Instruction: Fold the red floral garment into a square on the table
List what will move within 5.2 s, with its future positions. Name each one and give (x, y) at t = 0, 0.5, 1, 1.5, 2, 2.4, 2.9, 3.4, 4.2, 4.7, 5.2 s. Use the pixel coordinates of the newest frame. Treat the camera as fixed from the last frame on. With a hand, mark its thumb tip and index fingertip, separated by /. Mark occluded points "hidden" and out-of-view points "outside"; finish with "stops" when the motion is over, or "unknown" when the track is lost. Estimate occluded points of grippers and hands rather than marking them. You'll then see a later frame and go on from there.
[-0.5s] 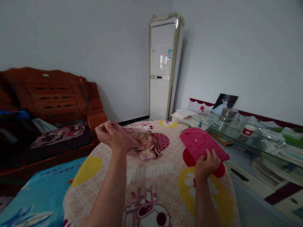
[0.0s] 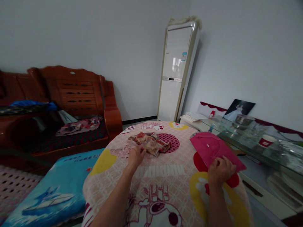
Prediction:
pink floral garment: (144, 144) (144, 144) (144, 144) (144, 144) (144, 144) (129, 151) (111, 159) (94, 166) (96, 169) (93, 170) (93, 170)
magenta garment: (214, 150) (172, 157) (147, 145) (150, 157) (149, 158) (124, 152) (128, 156) (117, 151) (119, 153) (112, 159) (112, 159)
green plaid garment: hidden (216, 154) (216, 154) (216, 154) (216, 154) (216, 154) (216, 154) (216, 154) (215, 150) (209, 151) (163, 158)
left hand: (144, 150)/(145, 152) (151, 153)/(153, 154) (122, 136)/(125, 133) (149, 145)/(148, 136) (139, 142)/(138, 140) (107, 138)/(102, 138) (127, 139)/(123, 131) (134, 140)/(134, 138) (129, 152)/(130, 148) (149, 149)/(151, 139) (147, 138)/(151, 136)
right hand: (214, 159)/(212, 159) (174, 158)/(173, 158) (171, 160)/(169, 160) (175, 161)/(172, 160) (177, 162)/(174, 161) (177, 162)/(175, 160) (176, 162)/(175, 161) (177, 163)/(175, 161) (211, 157)/(210, 153) (196, 145)/(194, 146) (181, 147)/(180, 145)

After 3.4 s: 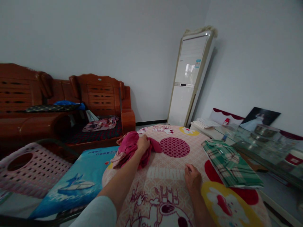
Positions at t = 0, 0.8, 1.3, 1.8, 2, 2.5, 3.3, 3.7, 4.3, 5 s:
magenta garment: (134, 149) (134, 150) (147, 157) stops
green plaid garment: (231, 164) (229, 159) (223, 158) (176, 160) (157, 143) (139, 152) (129, 152) (136, 179) stops
white shirt with small graphic: hidden hidden (238, 166) (238, 166) (238, 166) (238, 166) (230, 160) (222, 154) (177, 166) (136, 152)
left hand: (147, 141)/(147, 139) (142, 151)/(143, 147) (161, 151)/(164, 141) (160, 140)/(163, 138) (145, 122)/(147, 117) (146, 145)/(150, 144) (144, 138)/(142, 131) (162, 143)/(164, 137) (167, 149)/(170, 149) (135, 149)/(140, 142)
right hand: (187, 167)/(185, 165) (224, 166)/(224, 162) (209, 151)/(206, 152) (193, 152)/(192, 149) (191, 158)/(190, 155) (199, 165)/(197, 162) (232, 173)/(229, 171) (218, 153)/(215, 153) (193, 155)/(191, 153) (190, 163)/(189, 163)

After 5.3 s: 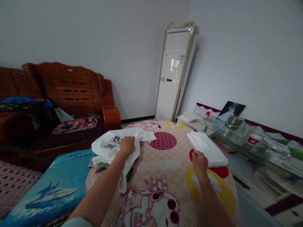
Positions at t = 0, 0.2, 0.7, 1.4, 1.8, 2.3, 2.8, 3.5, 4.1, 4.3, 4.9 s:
white shirt with small graphic: (118, 146) (118, 149) (117, 149) (110, 150) (110, 150) hidden hidden hidden hidden hidden hidden
plain white shirt: (207, 149) (207, 149) (206, 147) (171, 160) (153, 135) (117, 155) (110, 153) (110, 156) (94, 159) stops
white shirt with black lettering: hidden hidden hidden (208, 150) (208, 150) (208, 150) (208, 150) (208, 150) (205, 148) (191, 142) (160, 153)
left hand: (134, 143)/(135, 140) (125, 137)/(129, 133) (113, 142)/(114, 138) (175, 166)/(175, 156) (132, 112)/(136, 107) (132, 153)/(136, 149) (139, 145)/(141, 143) (119, 142)/(121, 139) (118, 141)/(121, 137) (139, 139)/(139, 132) (152, 135)/(154, 140)
right hand: (194, 154)/(193, 153) (207, 158)/(206, 157) (211, 152)/(209, 151) (185, 147)/(182, 148) (186, 147)/(184, 148) (176, 155)/(175, 157) (176, 158)/(176, 163) (195, 154)/(193, 154) (206, 151)/(204, 151) (203, 139)/(202, 137) (188, 144)/(187, 145)

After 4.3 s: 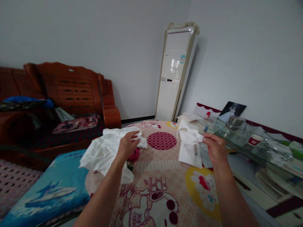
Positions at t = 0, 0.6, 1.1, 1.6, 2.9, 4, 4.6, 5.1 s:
white shirt with black lettering: (190, 143) (159, 154) (120, 139) (119, 144) stops
grey garment with red trim: hidden (209, 153) (209, 153) (209, 153) (200, 152) (166, 182) (170, 179) (165, 147)
left hand: (138, 139)/(139, 133) (152, 135)/(153, 141) (120, 145)/(126, 142) (131, 135)/(130, 130) (129, 144)/(129, 137) (129, 144)/(129, 137) (148, 163)/(153, 160) (117, 118)/(111, 120)
right hand: (203, 140)/(202, 137) (188, 145)/(186, 146) (178, 155)/(177, 159) (191, 155)/(189, 157) (197, 157)/(194, 154) (177, 148)/(176, 149) (190, 145)/(188, 146) (230, 138)/(233, 145)

